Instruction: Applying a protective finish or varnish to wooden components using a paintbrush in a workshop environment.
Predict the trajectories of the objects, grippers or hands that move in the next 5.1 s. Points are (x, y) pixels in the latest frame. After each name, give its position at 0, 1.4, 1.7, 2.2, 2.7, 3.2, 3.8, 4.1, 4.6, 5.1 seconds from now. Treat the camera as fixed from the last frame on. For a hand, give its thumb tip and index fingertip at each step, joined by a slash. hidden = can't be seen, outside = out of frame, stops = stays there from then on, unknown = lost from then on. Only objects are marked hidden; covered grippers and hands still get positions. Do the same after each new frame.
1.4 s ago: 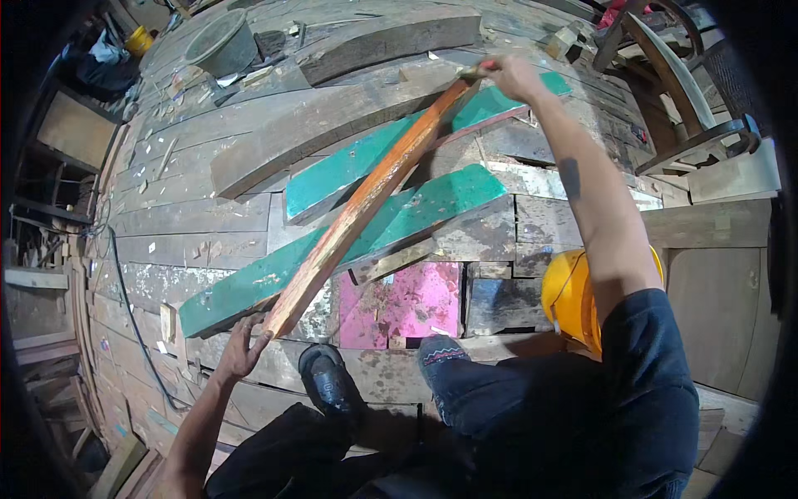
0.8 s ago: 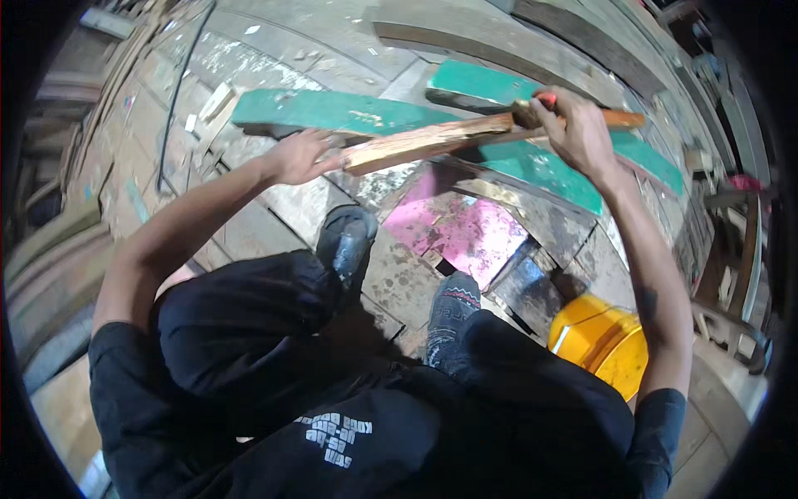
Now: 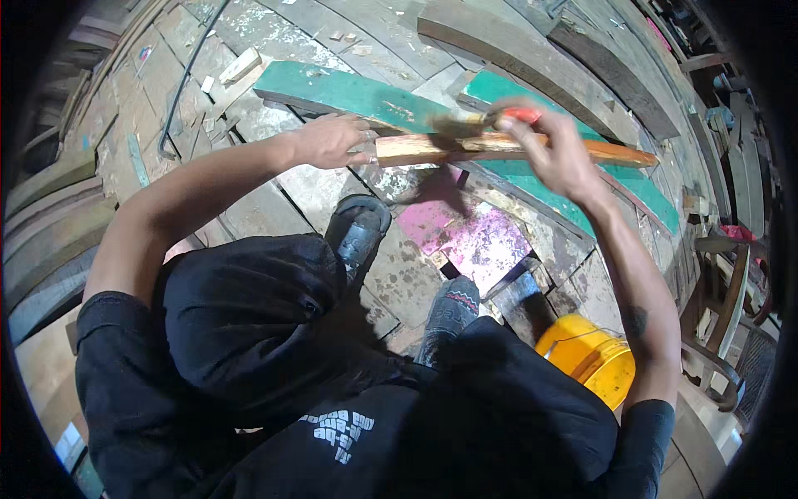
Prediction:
curved orange-brown wooden plank: (505, 147) (519, 146) (526, 144) (520, 145) (522, 145) (519, 145) (515, 144) (514, 143) (515, 143) (546, 146)
red-handled paintbrush: (480, 120) (520, 167) (530, 159) (494, 163) (504, 165) (519, 170) (400, 173) (447, 157) (406, 164) (423, 132)
left hand: (368, 161)/(374, 136) (368, 161)/(370, 137) (361, 162)/(368, 137) (358, 165)/(368, 141) (355, 163)/(365, 139) (358, 159)/(369, 139) (353, 157)/(371, 139) stops
right hand: (506, 124)/(497, 115) (541, 203)/(526, 177) (552, 191)/(536, 167) (521, 197)/(503, 170) (522, 201)/(509, 175) (539, 209)/(524, 182) (438, 209)/(412, 185) (479, 189)/(465, 164) (434, 198)/(412, 183) (454, 148)/(444, 131)

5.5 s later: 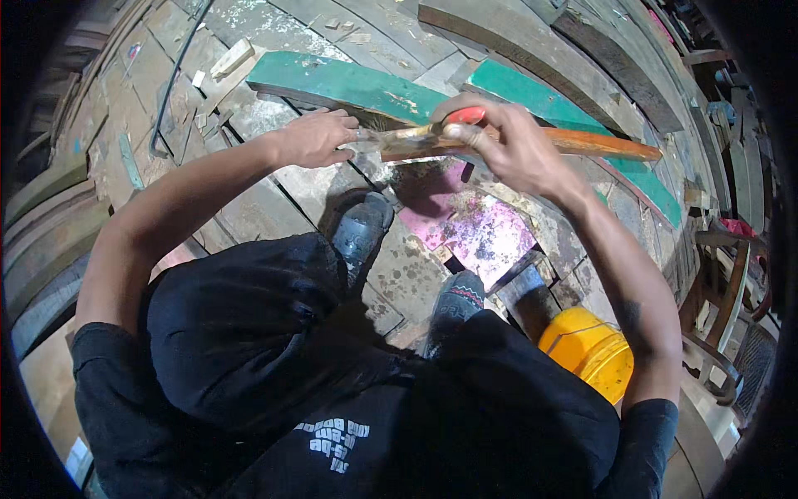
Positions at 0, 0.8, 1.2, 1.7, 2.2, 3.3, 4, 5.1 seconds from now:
curved orange-brown wooden plank: (555, 141) (566, 144) (530, 141) (526, 137) (510, 127) (518, 133) (537, 133) (547, 139)
red-handled paintbrush: (421, 131) (483, 141) (533, 138) (598, 151) (560, 131) (560, 137) (657, 158) (661, 152)
left hand: (348, 154)/(371, 135) (349, 155)/(379, 132) (349, 153)/(375, 128) (347, 151)/(371, 122) (353, 127)/(370, 113) (367, 145)/(394, 115) (365, 148)/(392, 119) (368, 157)/(384, 126)
right hand: (455, 122)/(447, 112) (490, 153)/(489, 133) (557, 133)/(553, 127) (601, 151)/(609, 144) (582, 120)/(576, 117) (573, 127)/(567, 121) (671, 151)/(668, 154) (670, 149)/(670, 148)

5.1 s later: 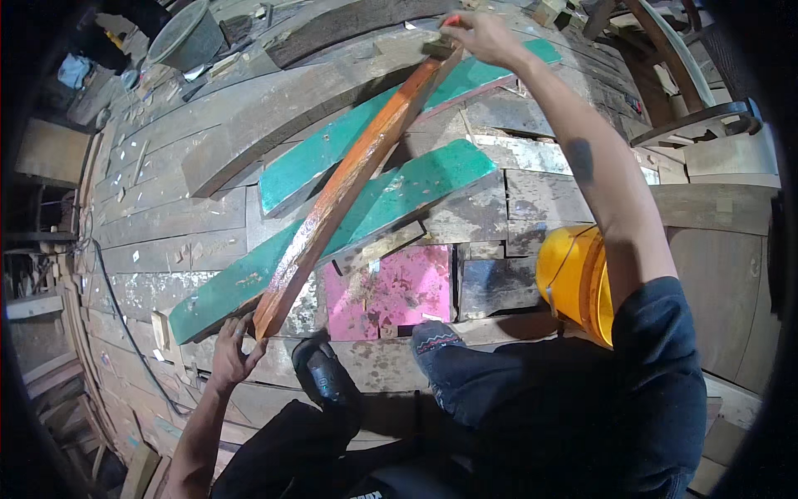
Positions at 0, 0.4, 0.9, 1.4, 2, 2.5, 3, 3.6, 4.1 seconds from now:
curved orange-brown wooden plank: (357, 168) (344, 182) (361, 155) (339, 189) (354, 148) (328, 188) (334, 174) (331, 186) (335, 185)
red-handled paintbrush: (444, 40) (423, 51) (292, 244) (439, 60) (292, 244) (458, 72) (666, 150) (547, 41) (356, 179)
left hand: (264, 343)/(251, 316) (263, 342)/(250, 315) (263, 343)/(248, 316) (260, 341)/(249, 318) (240, 317)/(234, 302) (248, 312)/(240, 292) (265, 321)/(231, 280) (269, 330)/(236, 292) (270, 332)/(239, 293)
right hand: (444, 27)/(445, 25) (419, 53)/(425, 46) (289, 244)/(294, 227) (435, 59)/(442, 53) (310, 242)/(302, 223) (502, 54)/(494, 40) (705, 151)/(696, 136) (579, 26)/(563, 13) (374, 180)/(369, 162)

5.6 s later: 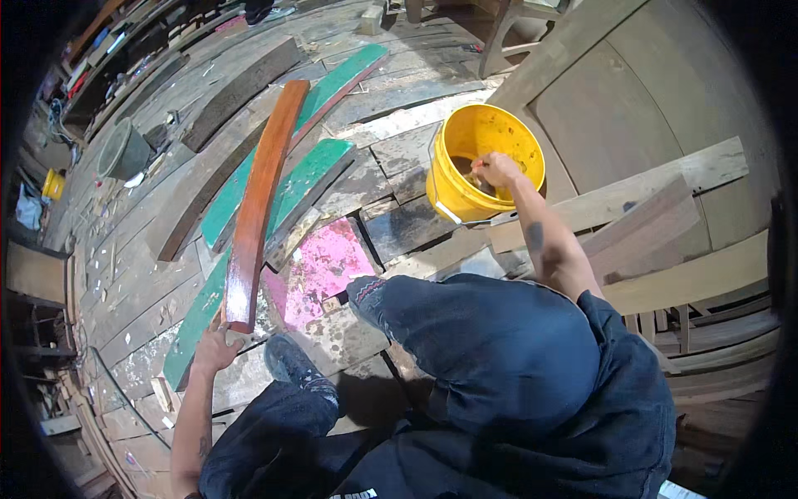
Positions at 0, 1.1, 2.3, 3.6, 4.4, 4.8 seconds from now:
curved orange-brown wooden plank: (259, 193) (252, 214) (246, 222) (247, 229) (265, 212) (264, 199)
red-handled paintbrush: (476, 172) (499, 128) (244, 194) (249, 217) (261, 176) (244, 261)
left hand: (241, 345)/(226, 326) (241, 349)/(223, 316) (258, 338)/(220, 303) (156, 314)/(135, 294) (251, 328)/(230, 329) (247, 328)/(228, 331)
right hand: (475, 164)/(474, 162) (522, 114)/(522, 120) (259, 197)/(250, 193) (252, 215)/(244, 211) (266, 184)/(256, 179) (242, 252)/(246, 250)

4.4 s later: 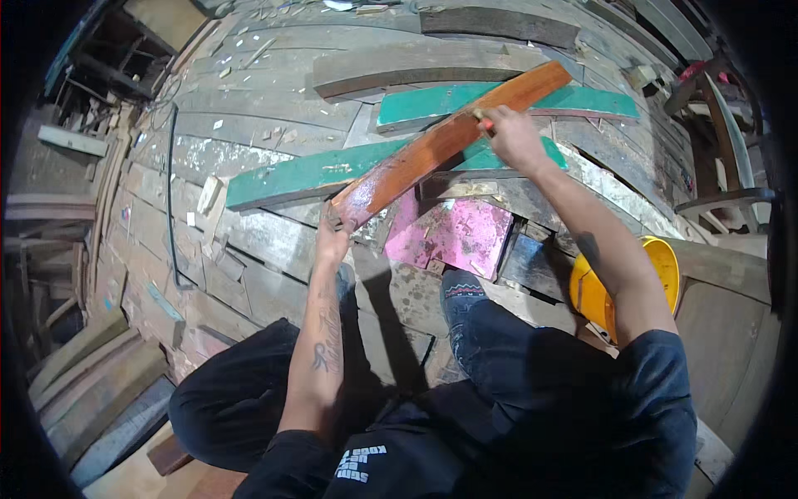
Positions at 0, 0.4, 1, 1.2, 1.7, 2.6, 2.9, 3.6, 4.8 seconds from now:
curved orange-brown wooden plank: (443, 141) (451, 131) (455, 152) (497, 143) (485, 155) (494, 148) (499, 143) (497, 144) (436, 178)
red-handled paintbrush: (481, 120) (408, 176) (477, 120) (424, 199) (505, 141) (448, 190) (420, 197) (442, 186) (461, 158)
left hand: (347, 223)/(324, 205) (344, 219)/(321, 205) (368, 237)/(353, 220) (403, 230)/(394, 208) (409, 234)/(400, 205) (412, 239)/(401, 205) (424, 250)/(410, 220) (422, 251)/(412, 230) (354, 272)/(337, 229)
right hand: (480, 130)/(474, 118) (416, 169)/(417, 168) (473, 125)/(477, 120) (440, 201)/(425, 184) (500, 149)/(503, 141) (457, 203)/(452, 187) (421, 195)/(423, 189) (451, 178)/(454, 177) (458, 155)/(463, 153)

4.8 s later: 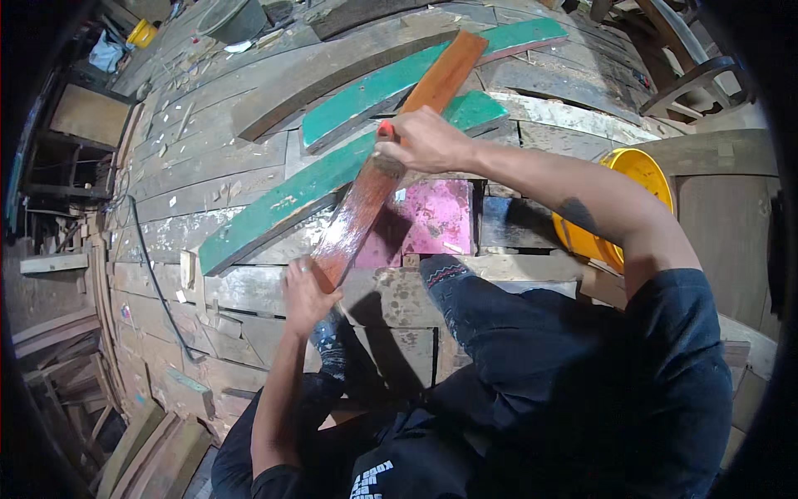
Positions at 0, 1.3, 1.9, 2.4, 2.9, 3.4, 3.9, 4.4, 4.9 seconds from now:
curved orange-brown wooden plank: (384, 172) (366, 170) (375, 157) (367, 165) (232, 228) (116, 443) outside outside (210, 489)
red-handled paintbrush: (388, 147) (339, 153) (455, 61) (445, 63) (485, 27) outside outside (317, 20) (341, 64)
left hand: (336, 292)/(306, 258) (313, 298)/(278, 264) (308, 298)/(277, 265) (312, 295)/(277, 263) (176, 299)/(140, 248) unknown
right hand: (382, 147)/(389, 141) (342, 142)/(350, 136) (453, 60)/(456, 57) (449, 52)/(451, 48) (492, 17)/(493, 11) outside outside (324, 15)/(314, 11) (332, 69)/(325, 72)

